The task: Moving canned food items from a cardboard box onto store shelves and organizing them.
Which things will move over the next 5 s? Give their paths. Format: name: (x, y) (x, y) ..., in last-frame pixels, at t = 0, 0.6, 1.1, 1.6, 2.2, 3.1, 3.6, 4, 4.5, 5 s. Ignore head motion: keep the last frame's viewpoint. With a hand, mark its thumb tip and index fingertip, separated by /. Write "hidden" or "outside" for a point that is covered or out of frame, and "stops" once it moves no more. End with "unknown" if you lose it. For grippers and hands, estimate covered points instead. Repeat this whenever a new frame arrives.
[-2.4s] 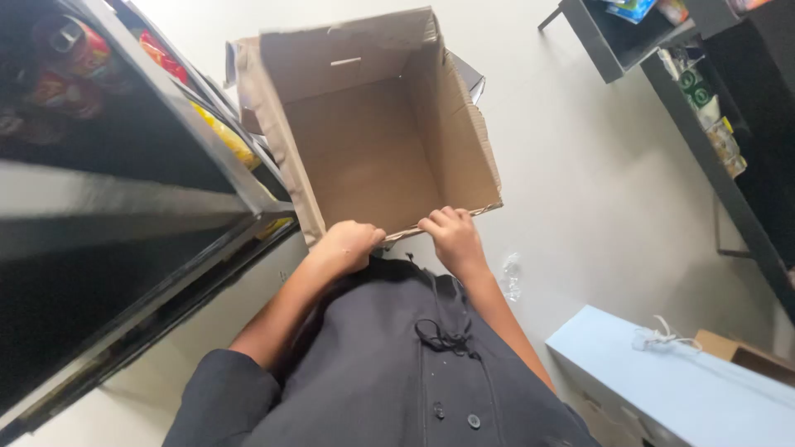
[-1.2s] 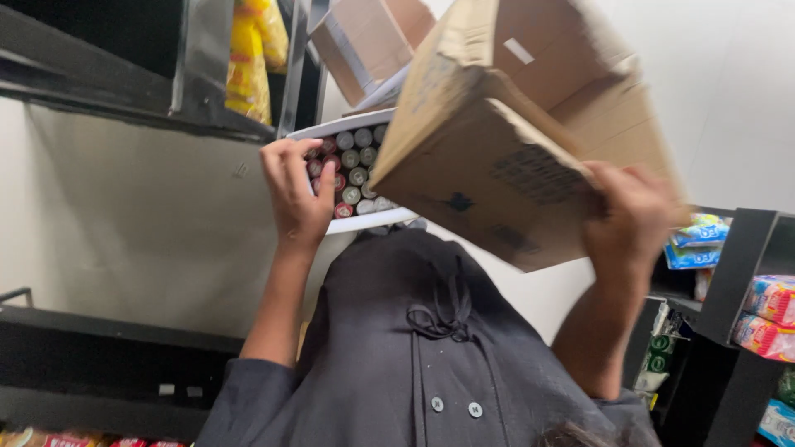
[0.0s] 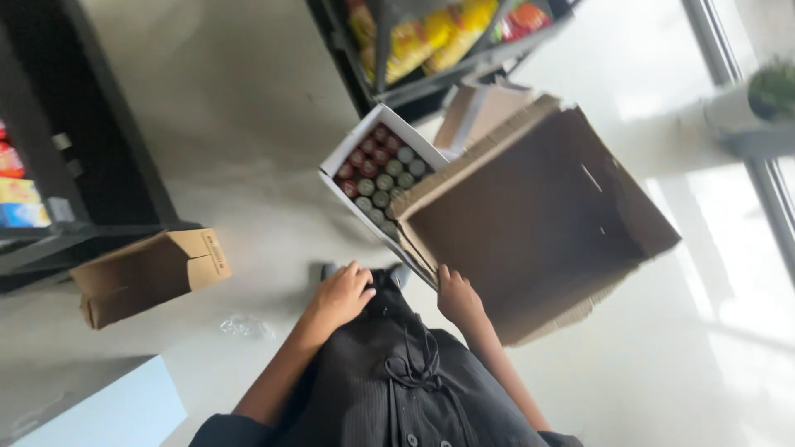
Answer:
large brown cardboard box: (532, 223) (469, 234) (280, 305) (176, 268) (143, 171) (178, 281) (236, 325) (282, 391) (312, 401) (301, 336)
left hand: (373, 294)/(366, 283) (291, 359)/(278, 350) (210, 425)/(194, 411) (197, 384)/(174, 369) (110, 265)/(99, 263) (174, 376)/(180, 351) (210, 409)/(208, 397) outside outside outside/(270, 435)
right hand: (443, 286)/(443, 271) (422, 272)/(424, 264) (285, 375)/(274, 354) (207, 342)/(195, 335) (145, 210)/(156, 203) (203, 360)/(202, 350) (248, 409)/(248, 390) outside/(370, 440) outside (397, 428)/(394, 418)

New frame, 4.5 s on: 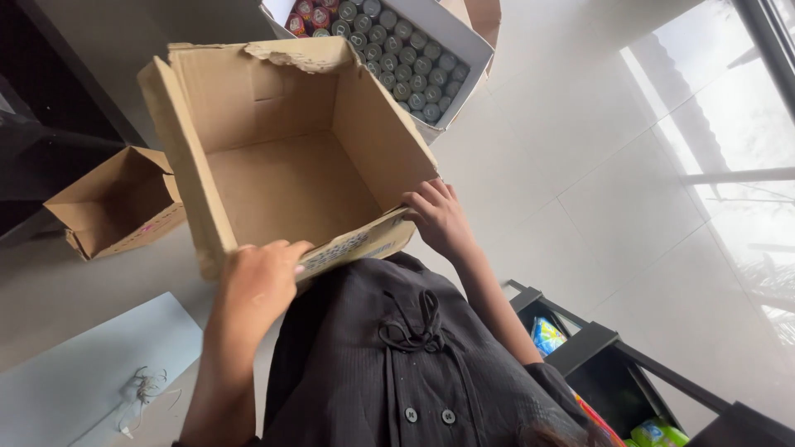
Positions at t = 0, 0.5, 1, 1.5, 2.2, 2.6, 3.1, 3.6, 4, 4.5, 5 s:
large brown cardboard box: (292, 161) (254, 55) outside outside outside (371, 19) (381, 12) (388, 32) stops
left hand: (299, 263)/(307, 255) (175, 115)/(230, 104) outside (354, 49)/(370, 43) (383, 47)/(367, 32) (380, 121)/(378, 112) (348, 75)/(361, 73) (409, 108)/(404, 87) (470, 136)/(452, 116) (453, 131)/(450, 124) (466, 130)/(450, 124)
right hand: (406, 216)/(404, 199) (379, 137)/(371, 116) outside (494, 28)/(494, 14) (422, 65)/(403, 49) outside outside (490, 5)/outside (457, 103)/(450, 97) (454, 116)/(449, 106) (451, 121)/(440, 103)

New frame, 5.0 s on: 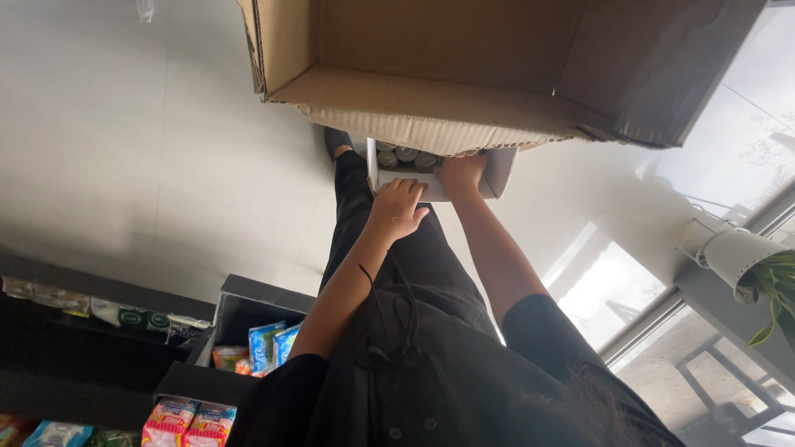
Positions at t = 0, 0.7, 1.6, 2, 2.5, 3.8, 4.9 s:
large brown cardboard box: (478, 62) outside (516, 3) (503, 3) outside outside outside
green juice can: hidden (664, 79) (451, 72) (451, 92) stops
left hand: (425, 210)/(423, 187) (399, 129)/(386, 96) (348, 185)/(366, 153) (364, 169)/(366, 130) (368, 154)/(362, 130) (414, 19)/(447, 5) (495, 154)/(518, 151)
right hand: (440, 164)/(455, 138) (632, 138)/(716, 70) (448, 99)/(469, 54) (541, 198)/(538, 198) (422, 131)/(449, 121) (521, 77)/(575, 37) (497, 182)/(492, 174)

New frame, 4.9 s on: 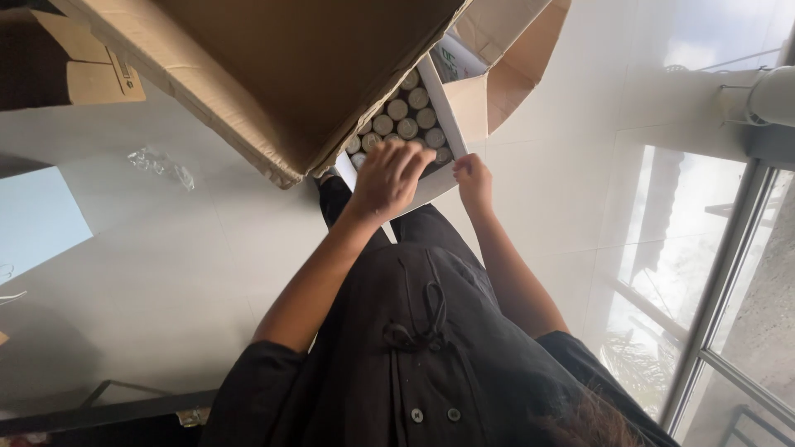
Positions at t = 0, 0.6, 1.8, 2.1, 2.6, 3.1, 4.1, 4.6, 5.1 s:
green juice can: hidden hidden (431, 164) (434, 160) (453, 156) (477, 116) (411, 18) stops
green juice can: hidden hidden (416, 149) (416, 149) (414, 146) (404, 125) (370, 0) (386, 3) (386, 3)
left hand: (416, 159)/(426, 151) (389, 200)/(390, 197) (418, 177)/(414, 176) (416, 173)/(417, 167) (418, 185)/(421, 154) (406, 174)/(372, 127) (369, 10)/outside (403, 65)/(405, 60) (404, 183)/(399, 175)
right hand: (464, 168)/(458, 164) (439, 159)/(450, 150) (424, 175)/(442, 162) (429, 174)/(445, 163) (447, 169)/(464, 164) (470, 128)/(509, 81) (458, 21)/(450, 6) (439, 155)/(439, 145) (398, 150)/(429, 126)

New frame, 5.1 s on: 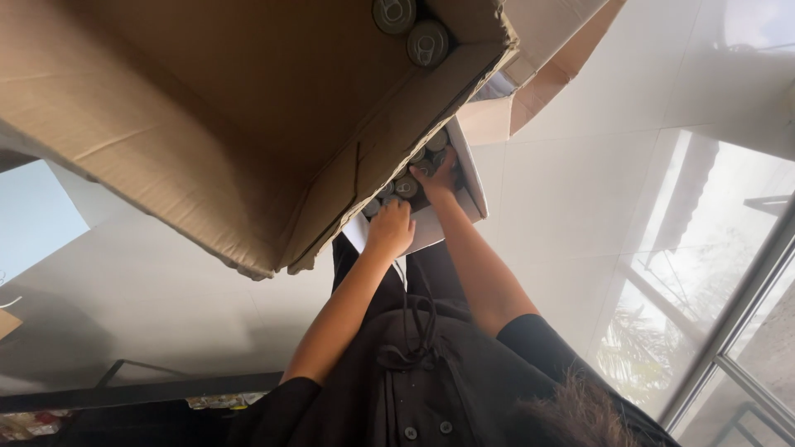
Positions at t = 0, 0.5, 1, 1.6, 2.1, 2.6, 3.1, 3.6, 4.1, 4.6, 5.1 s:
pair of green juice cans: (430, 159) (438, 167) (435, 170) (431, 172) (443, 185) (459, 209) (461, 208) (463, 207) (492, 236) (519, 233) (502, 112)
pair of green juice cans: hidden hidden hidden hidden hidden (411, 185) (422, 184) (423, 180) (406, 278) outside (296, 58)
left hand: (414, 222)/(408, 211) (402, 209)/(406, 189) (405, 198)/(403, 177) (403, 196)/(409, 175) (409, 196)/(416, 176) (409, 203)/(428, 191) (409, 194)/(420, 178) (424, 195)/(444, 178) (404, 270)/(378, 233) (361, 367)/(309, 314) (317, 96)/(320, 14)
right hand: (409, 174)/(447, 146) (422, 181)/(454, 153) (414, 178)/(453, 152) (415, 191)/(440, 159) (436, 221)/(434, 184) (447, 238)/(466, 209) (451, 240)/(470, 210) (453, 240)/(470, 206) (493, 265)/(517, 223) (520, 280)/(552, 211) (485, 186)/(590, 105)

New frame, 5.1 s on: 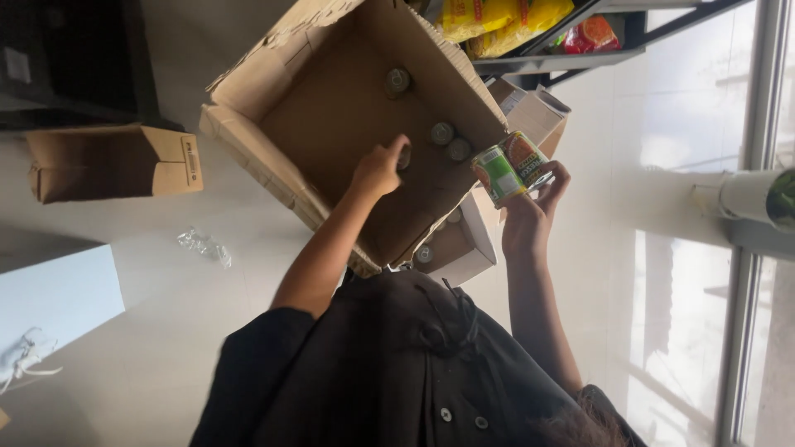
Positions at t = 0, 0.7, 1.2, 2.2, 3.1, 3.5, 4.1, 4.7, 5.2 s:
pair of green juice cans: (512, 168) (439, 176) (386, 184) (383, 203) (407, 191) (398, 216) stops
pair of green juice cans: (400, 156) (407, 179) (428, 177) stops
left hand: (396, 179)/(402, 139) (408, 167)/(403, 180) (368, 181)/(366, 177) (398, 185)/(390, 198) (426, 196)/(404, 181) (423, 284)/(409, 260) (406, 331)/(389, 319) (394, 373)/(379, 366) (425, 364)/(414, 364)
right hand: (506, 203)/(546, 165) (446, 212)/(466, 161) (374, 221)/(377, 167) (387, 217)/(374, 196) (505, 236)/(499, 230) (487, 248)/(480, 245) (501, 286)/(495, 281) (491, 299)/(486, 292) (490, 240)/(481, 236)

